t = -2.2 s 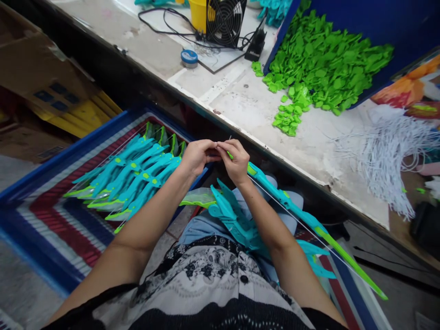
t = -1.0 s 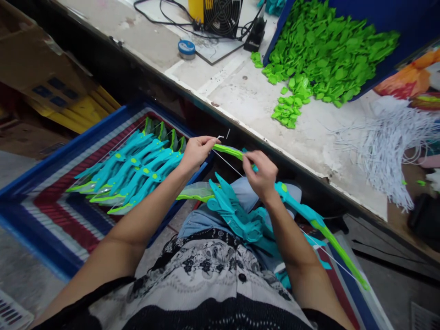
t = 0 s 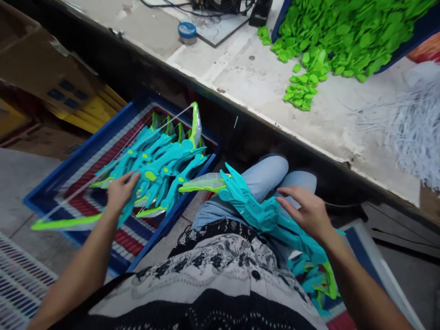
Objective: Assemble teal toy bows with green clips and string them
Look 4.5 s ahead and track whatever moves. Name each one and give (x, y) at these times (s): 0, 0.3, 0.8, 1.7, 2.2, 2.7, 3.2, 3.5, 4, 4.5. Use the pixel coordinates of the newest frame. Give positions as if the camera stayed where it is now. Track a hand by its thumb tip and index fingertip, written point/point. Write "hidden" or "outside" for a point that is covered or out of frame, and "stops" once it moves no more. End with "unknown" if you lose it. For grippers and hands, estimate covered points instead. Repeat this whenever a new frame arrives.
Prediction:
teal and green toy bow: (135, 185) (171, 181) (263, 177) stops
teal and green toy bow: (269, 211) (268, 210) (272, 209) (286, 182) (286, 182) (287, 181) (297, 176) stops
teal and green toy bow: (263, 222) (263, 222) (262, 218) (263, 210) stops
green plastic clip: hidden hidden hidden hidden (340, 137) (346, 146) (302, 177) (297, 177) stops
white string: (117, 161) (157, 181) (185, 176) hidden hidden hidden hidden hidden hidden hidden
left hand: (144, 172)/(142, 173) (174, 180)/(173, 180) (246, 190)/(253, 180) (297, 149)/(301, 136) (310, 124)/(317, 108) (288, 180)/(286, 174) (304, 170)/(296, 173) (311, 174)/(298, 174) (302, 176)/(295, 175) (300, 176)/(299, 169)
right hand: (280, 201)/(276, 192) (263, 229)/(265, 205) (272, 201)/(271, 189) (301, 108)/(317, 95) (338, 136)/(338, 128) (345, 148)/(342, 141) (301, 181)/(297, 176) (297, 180)/(293, 176) (291, 181)/(296, 171) (323, 125)/(321, 125)

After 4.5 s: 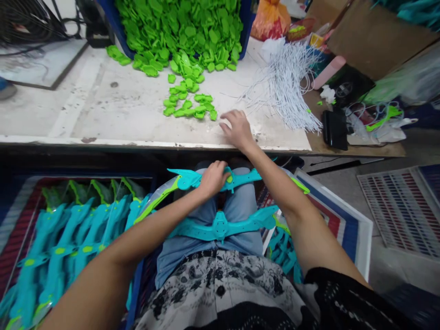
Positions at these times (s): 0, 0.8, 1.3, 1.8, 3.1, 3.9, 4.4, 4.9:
teal and green toy bow: (220, 226) (220, 226) (220, 226) (220, 226) (220, 226) (224, 211) (226, 214) (226, 217)
green plastic clip: hidden (248, 128) (251, 126) (254, 127) hidden (228, 187) stops
green plastic clip: hidden hidden hidden hidden hidden (238, 137) (238, 141) (228, 216)
left hand: (231, 177)/(228, 170) (229, 188)/(225, 179) (232, 182)/(225, 179) (233, 179)/(229, 179) (226, 185)/(230, 177) (227, 214)/(219, 211) (230, 209)/(222, 213) (231, 206)/(225, 211)
right hand: (217, 127)/(218, 126) (250, 126)/(251, 132) (251, 130)/(255, 132) (256, 130)/(253, 127) (231, 180)/(229, 170) (244, 133)/(236, 132) (236, 141)/(235, 138) (231, 225)/(226, 221)

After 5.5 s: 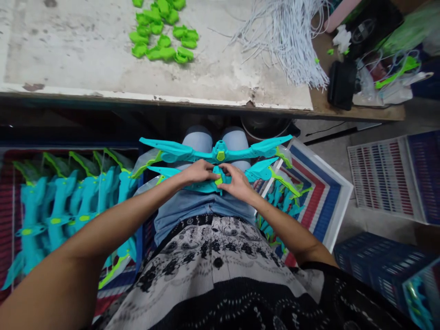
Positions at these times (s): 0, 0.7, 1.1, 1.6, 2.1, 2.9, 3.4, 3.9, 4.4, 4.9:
teal and green toy bow: (220, 154) (220, 154) (220, 154) (220, 154) (220, 154) (220, 154) (220, 154) (215, 141) (211, 150) (211, 150)
teal and green toy bow: (217, 179) (218, 180) (218, 191) (217, 190) (218, 190) (216, 186) (213, 181) stops
green plastic clip: hidden (183, 53) (222, 93) (218, 172) (218, 192) (216, 186) stops
white string: hidden hidden hidden hidden hidden hidden hidden hidden (266, 128) (260, 119)
left hand: (221, 176)/(212, 178) (214, 193)/(220, 171) (218, 192)/(212, 191) (219, 182)/(213, 187) (219, 187)/(217, 187) (214, 192)/(218, 181) (210, 184)/(216, 174) (230, 147)/(233, 144) (257, 182)/(258, 182) (277, 202)/(270, 205)
right hand: (217, 185)/(217, 167) (190, 51)/(183, 51) (221, 93)/(220, 87) (221, 177)/(216, 170) (221, 199)/(215, 194) (233, 179)/(230, 171) (278, 66)/(277, 63) (266, 66)/(264, 62) (294, 148)/(295, 146) (305, 195)/(304, 197)

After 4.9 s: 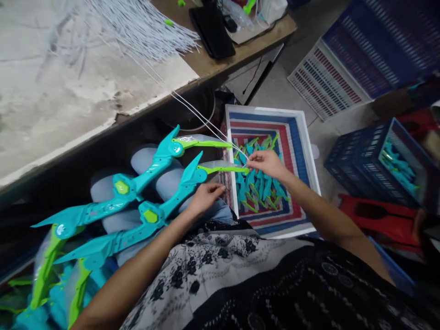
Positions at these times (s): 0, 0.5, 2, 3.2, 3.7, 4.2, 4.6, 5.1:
teal and green toy bow: (124, 190) (124, 190) (124, 190) (123, 189) (118, 190) (145, 177) (145, 170) (139, 170)
green plastic clip: (122, 187) (122, 187) (122, 187) (121, 186) (112, 191) hidden hidden hidden
white string: (189, 104) (199, 110) (192, 123) (169, 117) (129, 193) (158, 191) (127, 211) (112, 209)
white string: (187, 109) (184, 119) (194, 226) stops
left hand: (226, 187)/(226, 192) (238, 177)/(238, 178) (128, 258)/(136, 248) (217, 158)/(216, 161) outside (24, 268)/(49, 260) outside outside
right hand: (244, 164)/(248, 164) (251, 172)/(250, 173) (249, 173)/(250, 172) (229, 153)/(227, 144) (218, 145)/(219, 128) (91, 207)/(73, 204) (112, 199)/(88, 199) (109, 198)/(84, 200)

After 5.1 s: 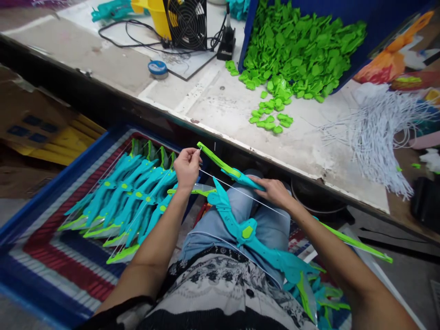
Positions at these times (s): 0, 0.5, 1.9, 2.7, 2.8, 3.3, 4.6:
teal and green toy bow: (275, 193) (274, 194) (267, 199) (269, 200) (270, 201) (269, 203) (267, 207)
teal and green toy bow: (246, 233) (246, 233) (246, 233) (246, 233) (246, 233) (246, 233) (252, 241)
white string: (275, 210) (274, 210) (273, 238) (226, 201) (221, 198) (201, 182) hidden
left hand: (200, 150)/(199, 153) (206, 148)/(201, 144) (188, 148)/(188, 147) (188, 153)/(186, 154) (187, 154)/(187, 154) (197, 159)/(195, 162) (196, 225)/(200, 220)
right hand: (256, 190)/(248, 176) (254, 191)/(249, 177) (192, 151)/(191, 154) (190, 151)/(184, 150) (190, 152)/(186, 153) (198, 158)/(197, 162) (190, 200)/(188, 186)

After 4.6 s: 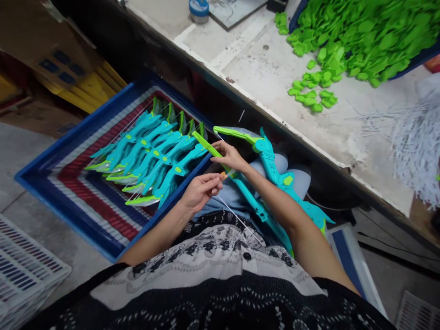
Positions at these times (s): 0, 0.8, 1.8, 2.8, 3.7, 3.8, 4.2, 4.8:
teal and green toy bow: (260, 211) (258, 212) (257, 213) (251, 212) (244, 202) (244, 202) (249, 203) (251, 206)
white string: (234, 213) (217, 196) (221, 192) (225, 188) (229, 190) (230, 190) (231, 190) (223, 192)
left hand: (219, 179)/(221, 177) (194, 138)/(191, 143) (197, 135)/(194, 138) (203, 136)/(209, 138) (194, 123)/(192, 127) (193, 122)/(191, 127) (197, 130)/(196, 129) (199, 135)/(200, 137)
right hand: (210, 160)/(209, 148) (212, 161)/(213, 149) (210, 162)/(211, 150) (231, 82)/(224, 86) (196, 125)/(187, 120) (195, 124)/(187, 117) (196, 127)/(195, 130) (199, 135)/(200, 139)

